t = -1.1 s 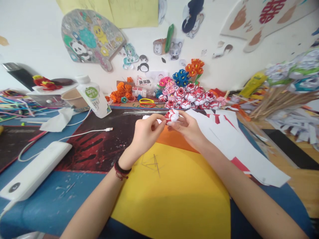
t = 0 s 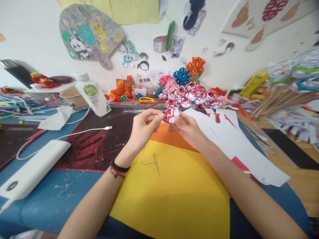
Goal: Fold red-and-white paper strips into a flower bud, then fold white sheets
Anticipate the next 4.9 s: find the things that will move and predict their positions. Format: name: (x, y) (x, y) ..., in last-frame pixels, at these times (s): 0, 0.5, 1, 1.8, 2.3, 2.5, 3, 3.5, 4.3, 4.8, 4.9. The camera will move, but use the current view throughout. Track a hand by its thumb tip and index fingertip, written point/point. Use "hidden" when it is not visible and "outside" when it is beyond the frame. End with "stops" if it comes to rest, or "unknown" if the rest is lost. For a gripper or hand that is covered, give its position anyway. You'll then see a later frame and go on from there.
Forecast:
left hand: (165, 115)/(163, 119) (168, 121)/(166, 122) (165, 121)/(164, 121) (162, 121)/(161, 123) (167, 117)/(164, 124) (169, 119)/(165, 124) (171, 121)/(166, 124) (169, 124)/(165, 126) (167, 122)/(165, 122) (162, 126)/(163, 127) (160, 126)/(161, 128)
right hand: (175, 118)/(169, 114) (174, 121)/(168, 117) (172, 122)/(171, 112) (167, 125)/(175, 120) (171, 124)/(172, 116) (172, 123)/(172, 117) (171, 125)/(171, 119) (171, 127)/(171, 118) (172, 124)/(167, 119) (169, 126)/(167, 116) (168, 127)/(167, 116)

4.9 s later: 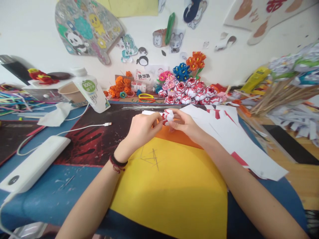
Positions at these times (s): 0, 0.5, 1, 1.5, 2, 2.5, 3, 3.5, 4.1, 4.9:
left hand: (160, 122)/(160, 123) (165, 119)/(163, 122) (170, 117)/(165, 121) (171, 118)/(167, 121) (167, 112)/(163, 117) (167, 113)/(163, 117) (165, 119)/(165, 120) (164, 120)/(165, 122) (166, 119)/(166, 121) (169, 118)/(166, 120)
right hand: (167, 123)/(166, 112) (169, 119)/(167, 113) (172, 119)/(167, 113) (171, 120)/(167, 113) (173, 119)/(165, 113) (174, 119)/(164, 112) (173, 121)/(165, 111) (172, 118)/(164, 112) (173, 116)/(167, 120) (174, 116)/(165, 127)

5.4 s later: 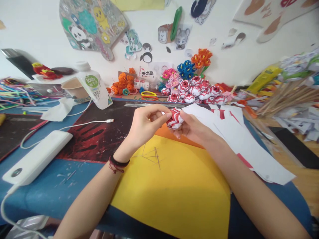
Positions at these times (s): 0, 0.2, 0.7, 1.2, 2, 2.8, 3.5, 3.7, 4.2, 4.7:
red-and-white paper flower bud: (175, 119) (176, 119) (178, 117) (174, 115) (175, 114) stops
left hand: (175, 116)/(171, 117) (175, 116)/(171, 116) (176, 116)/(173, 116) (167, 117)/(168, 118) (167, 116)/(168, 117) (177, 116)/(173, 118) (178, 114)/(173, 116) (179, 117)/(174, 119) (178, 117)/(171, 120) (173, 111)/(169, 115)
right hand: (181, 110)/(170, 125) (181, 107)/(171, 123) (181, 106)/(171, 121) (175, 113)/(170, 113) (174, 115)/(172, 110) (175, 114)/(173, 108) (180, 112)/(172, 106) (179, 113)/(172, 107) (178, 117)/(172, 111) (178, 116)/(173, 106)

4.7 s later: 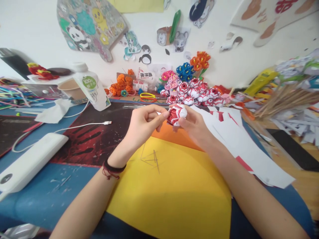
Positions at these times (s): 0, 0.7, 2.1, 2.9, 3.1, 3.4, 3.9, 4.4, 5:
red-and-white paper flower bud: (176, 115) (176, 117) (171, 116) (172, 120) (173, 121) (173, 121) (172, 121) (174, 118) (173, 116)
left hand: (173, 114)/(168, 117) (170, 119)/(168, 121) (164, 113)/(163, 115) (172, 121)/(168, 122) (172, 122)/(169, 124) (173, 125)/(169, 125) (168, 124)/(166, 126) (170, 118)/(167, 120) (167, 110)/(162, 110)
right hand: (178, 119)/(172, 108) (173, 128)/(172, 107) (174, 120)/(173, 107) (176, 123)/(171, 108) (176, 124)/(171, 110) (177, 124)/(171, 110) (176, 124)/(169, 111) (174, 126)/(171, 106) (178, 124)/(172, 104)

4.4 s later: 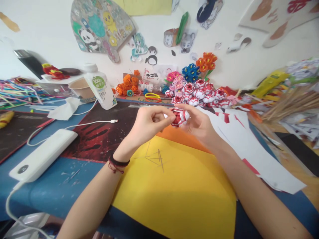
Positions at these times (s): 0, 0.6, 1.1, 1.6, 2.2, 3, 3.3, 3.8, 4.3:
left hand: (176, 118)/(173, 119) (173, 109)/(169, 109) (174, 115)/(174, 108) (178, 124)/(177, 113) (177, 114)/(171, 111) (170, 119)/(172, 122) (167, 120)/(169, 123) (175, 117)/(174, 119) (178, 119)/(177, 121)
right hand: (179, 125)/(177, 106) (184, 124)/(178, 104) (195, 110)/(179, 105) (193, 105)/(180, 111) (188, 113)/(178, 112) (184, 113)/(175, 115) (181, 115)/(176, 115) (189, 108)/(176, 117) (189, 111)/(180, 119)

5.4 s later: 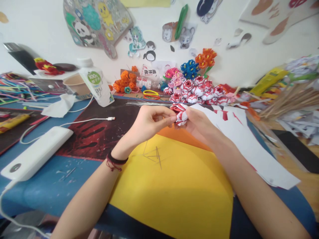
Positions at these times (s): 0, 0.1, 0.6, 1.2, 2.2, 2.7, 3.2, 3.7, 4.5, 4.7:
left hand: (183, 119)/(177, 121) (180, 119)/(177, 121) (178, 117)/(177, 121) (178, 118)/(176, 120) (173, 117)/(174, 120) (173, 116)/(172, 119) (174, 112)/(170, 113) (170, 113)/(169, 114) (170, 117)/(171, 118) (169, 116)/(169, 118)
right hand: (187, 109)/(178, 117) (187, 108)/(176, 117) (187, 109)/(178, 120) (188, 107)/(177, 117) (186, 109)/(176, 118) (181, 118)/(174, 105) (190, 110)/(173, 116) (185, 112)/(172, 115) stops

